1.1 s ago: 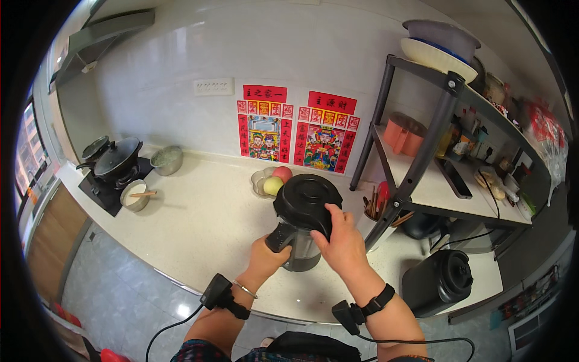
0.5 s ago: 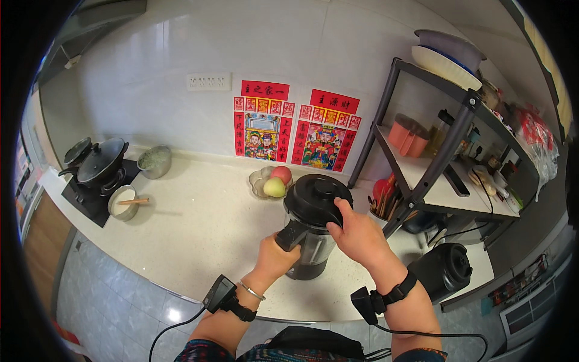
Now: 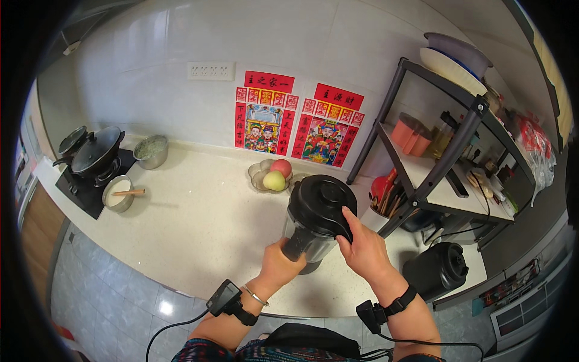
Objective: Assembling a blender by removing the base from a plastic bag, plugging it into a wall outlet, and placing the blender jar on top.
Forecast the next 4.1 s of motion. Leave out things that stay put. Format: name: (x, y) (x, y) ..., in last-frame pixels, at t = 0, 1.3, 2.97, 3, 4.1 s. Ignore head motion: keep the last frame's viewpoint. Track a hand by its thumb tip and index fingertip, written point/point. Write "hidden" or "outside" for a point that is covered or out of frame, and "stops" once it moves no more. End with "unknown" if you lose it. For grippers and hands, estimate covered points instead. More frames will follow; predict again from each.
glass blender jar with black handle: (308, 243) (311, 233) (304, 258) (305, 258) (517, 236)
black blender lid: (324, 204) (366, 177) (328, 242) stops
left hand: (304, 253)/(296, 250) (297, 259)/(289, 255) (241, 231)/(254, 229) (246, 229)/(261, 227) (510, 261)/(509, 204)
right hand: (341, 240)/(348, 210) (390, 201)/(379, 200) (314, 313)/(320, 299) (317, 312)/(322, 299) (533, 239)/(534, 228)

